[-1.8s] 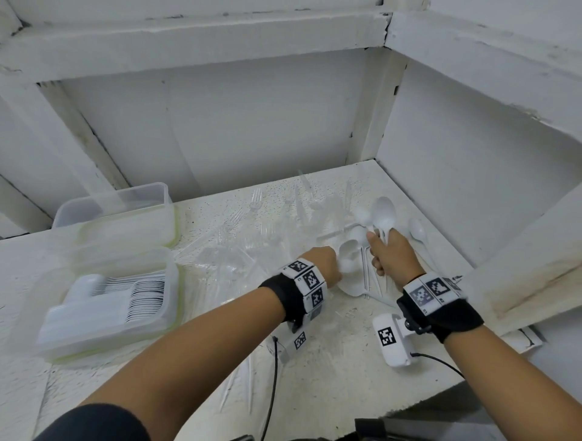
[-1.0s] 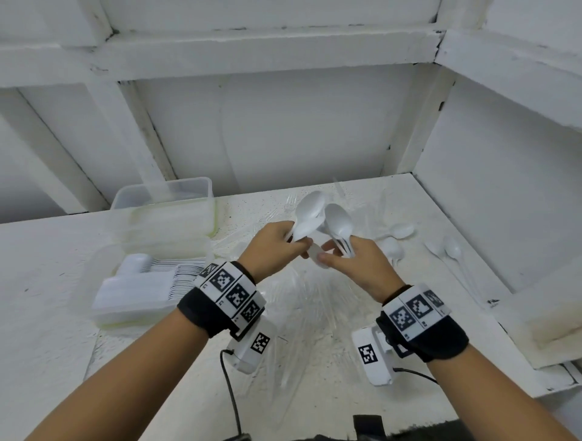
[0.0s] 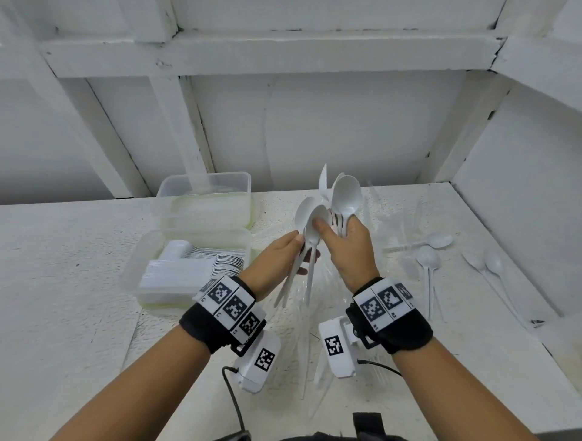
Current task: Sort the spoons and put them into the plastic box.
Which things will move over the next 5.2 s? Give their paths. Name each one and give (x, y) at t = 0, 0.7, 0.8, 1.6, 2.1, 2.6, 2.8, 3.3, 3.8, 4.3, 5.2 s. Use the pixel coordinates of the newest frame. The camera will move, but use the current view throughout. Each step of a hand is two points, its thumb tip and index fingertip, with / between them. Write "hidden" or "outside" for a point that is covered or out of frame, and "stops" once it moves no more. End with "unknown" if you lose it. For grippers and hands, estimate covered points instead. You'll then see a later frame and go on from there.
bunch of white plastic spoons: (343, 205) (345, 205) (342, 206) (342, 205) (345, 203) (321, 228) (321, 229) (318, 219) (312, 237) (310, 238) (256, 260)
small bunch of white plastic spoons: (299, 246) (310, 258) (311, 258) (312, 257) (310, 250) (306, 242) (306, 243) (306, 240) hidden hidden hidden
left hand: (301, 233)/(319, 245) (320, 257)/(334, 263) (319, 261)/(332, 266) (317, 253)/(335, 261) (314, 246)/(327, 256) (308, 233)/(325, 239) (310, 237)/(323, 244) (312, 237)/(324, 239) (314, 237)/(325, 243) (313, 239)/(323, 246) (256, 258)/(253, 243)
right hand: (315, 216)/(320, 222) (318, 224)/(321, 223) (317, 226)/(313, 214) (319, 224)/(328, 232) (329, 209)/(335, 204) (311, 230)/(316, 244) (314, 231)/(316, 242) (325, 225)/(320, 222) (316, 229)/(312, 227) (317, 226)/(310, 221) (252, 265)/(254, 258)

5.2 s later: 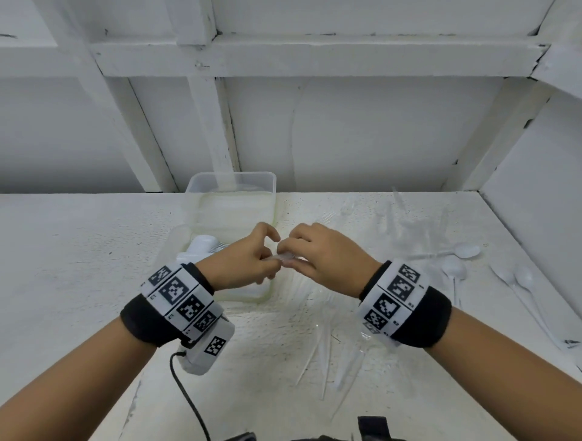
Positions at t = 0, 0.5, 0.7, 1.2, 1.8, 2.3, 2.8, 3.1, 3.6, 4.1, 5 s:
bunch of white plastic spoons: (284, 258) (220, 230) (216, 244) (214, 244) hidden hidden hidden hidden hidden hidden hidden
bunch of white plastic spoons: (455, 275) (455, 275) (455, 275) (455, 275) (455, 275) (455, 275) (455, 275) (459, 267) (446, 258) (440, 252) (467, 275)
few white plastic spoons: (520, 286) (520, 286) (520, 286) (520, 286) (520, 286) (520, 286) (520, 286) (520, 286) (520, 286) (520, 286) (510, 263)
left hand: (284, 257)/(281, 242) (189, 240)/(192, 242) (204, 255)/(211, 257) (181, 240)/(190, 230) (166, 240)/(169, 227) (322, 218)/(328, 213) (458, 278)/(448, 280) (453, 286)/(450, 282) (438, 271)/(438, 275) (429, 259)/(432, 269) (471, 301)/(458, 299)
right hand: (280, 263)/(281, 257) (238, 225)/(240, 219) (223, 232)/(225, 224) (233, 244)/(234, 247) (229, 245)/(226, 240) (369, 230)/(363, 226) (499, 273)/(490, 271) (481, 271)/(478, 282) (455, 266)/(467, 286) (467, 283)/(470, 294) (517, 266)/(516, 272)

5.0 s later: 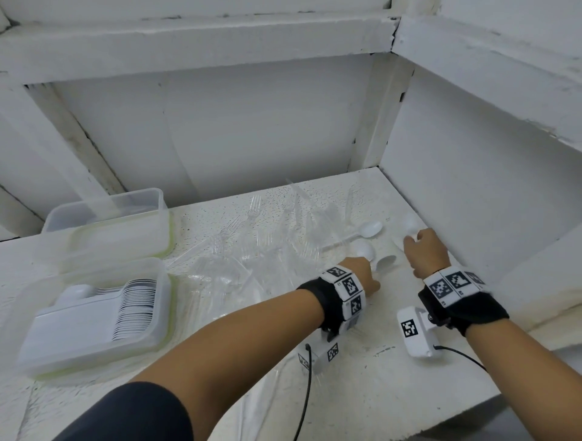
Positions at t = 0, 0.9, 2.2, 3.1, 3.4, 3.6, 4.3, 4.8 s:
bunch of white plastic spoons: (371, 257) (358, 228) (371, 230) (392, 262) (394, 255) (378, 203) (270, 216) (227, 238)
few white plastic spoons: (411, 231) (402, 227) (407, 218) (424, 214) (423, 214) (429, 193) (318, 178) (271, 186)
left hand: (377, 283)/(365, 284) (347, 246)/(347, 243) (346, 236)/(344, 238) (374, 260)/(365, 261) (376, 257)/(370, 257) (379, 226)/(371, 226) (282, 227)/(281, 243) (220, 244)/(235, 258)
right hand: (411, 237)/(412, 243) (405, 244)/(407, 248) (403, 226)/(399, 244) (418, 222)/(411, 233) (419, 220)/(413, 233) (422, 198)/(417, 212) (292, 198)/(299, 206) (245, 209)/(255, 225)

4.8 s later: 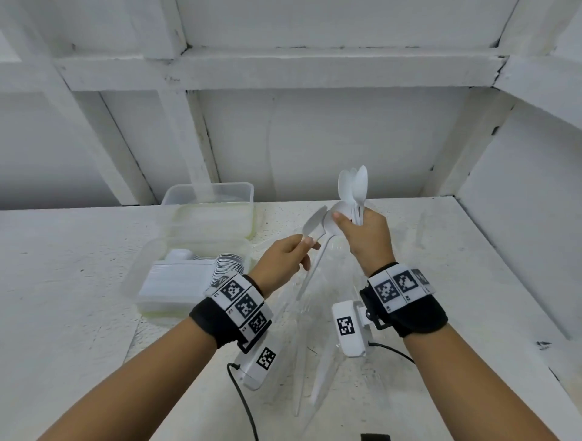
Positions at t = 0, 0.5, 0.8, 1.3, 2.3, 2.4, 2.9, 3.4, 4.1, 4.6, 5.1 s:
bunch of white plastic spoons: (312, 232) (305, 262) (308, 263) (302, 244) (307, 246) (307, 246) (308, 251) (303, 248) (295, 246) (309, 252) (306, 255)
few white plastic spoons: (355, 195) (343, 198) (347, 200) (346, 206) (321, 222) (323, 221) (325, 225) (326, 218) (330, 228) hidden hidden
left hand: (309, 235)/(319, 250) (308, 250)/(336, 260) (317, 253)/(342, 263) (308, 231)/(320, 244) (312, 240)/(324, 250) (312, 240)/(325, 249) (312, 244)/(323, 253) (307, 244)/(318, 252) (299, 239)/(313, 246) (311, 249)/(322, 258) (315, 256)/(326, 260)
right hand: (336, 209)/(343, 224) (318, 216)/(324, 215) (321, 221)/(321, 220) (335, 219)/(338, 220) (323, 230)/(320, 233) (325, 228)/(319, 238) (322, 228)/(334, 218) (337, 212)/(321, 214) (333, 216)/(332, 218) (312, 224)/(316, 208) (311, 235)/(307, 217)

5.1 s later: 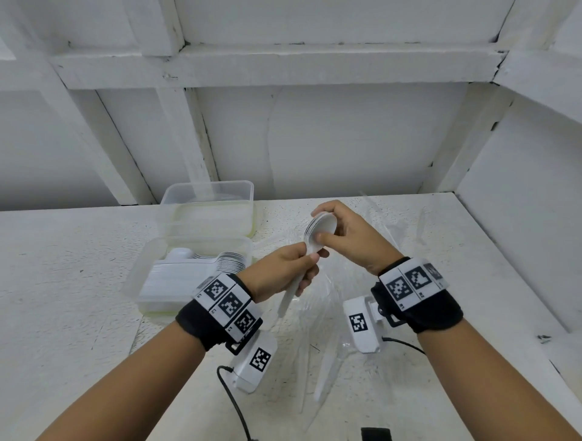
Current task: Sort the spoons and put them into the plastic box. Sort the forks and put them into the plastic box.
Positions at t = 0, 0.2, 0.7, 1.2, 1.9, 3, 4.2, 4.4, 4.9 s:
bunch of white plastic spoons: (308, 252) (311, 243) (274, 257) (212, 254) (191, 230) (182, 253) (187, 254) (187, 254) hidden
left hand: (318, 253)/(328, 257) (312, 254)/(308, 266) (264, 267)/(258, 277) (209, 256)/(211, 244) (178, 258)/(192, 248) (150, 244)/(159, 239) (141, 249)/(147, 243) (140, 248)/(144, 244) (238, 264)/(245, 269)
right hand: (313, 233)/(309, 214) (306, 240)/(299, 228) (280, 246)/(277, 242) (220, 252)/(217, 242) (205, 233)/(204, 224) (196, 253)/(196, 249) (202, 251)/(202, 256) (203, 243)/(202, 247) (302, 263)/(295, 261)

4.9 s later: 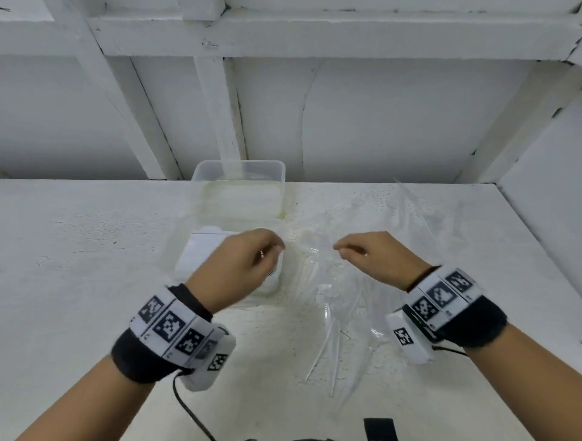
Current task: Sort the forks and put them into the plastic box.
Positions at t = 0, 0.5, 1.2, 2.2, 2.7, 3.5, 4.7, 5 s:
bunch of clear plastic forks: hidden (369, 317) (380, 321) (408, 296) (400, 270) (392, 311) (360, 215) (359, 210)
few clear plastic forks: hidden (333, 326) (328, 312) (306, 293) (349, 298) (311, 271) (322, 255) (318, 243)
left hand: (281, 248)/(285, 253) (339, 321)/(325, 322) (336, 302)/(324, 307) (301, 296)/(309, 306) (356, 301)/(341, 303) (309, 278)/(313, 291) (328, 259)/(334, 264) (328, 253)/(331, 260)
right hand: (341, 250)/(331, 248) (364, 298)/(355, 293) (362, 302)/(377, 312) (408, 293)/(401, 282) (406, 261)/(396, 260) (399, 316)/(377, 309) (340, 232)/(348, 245) (343, 232)/(349, 245)

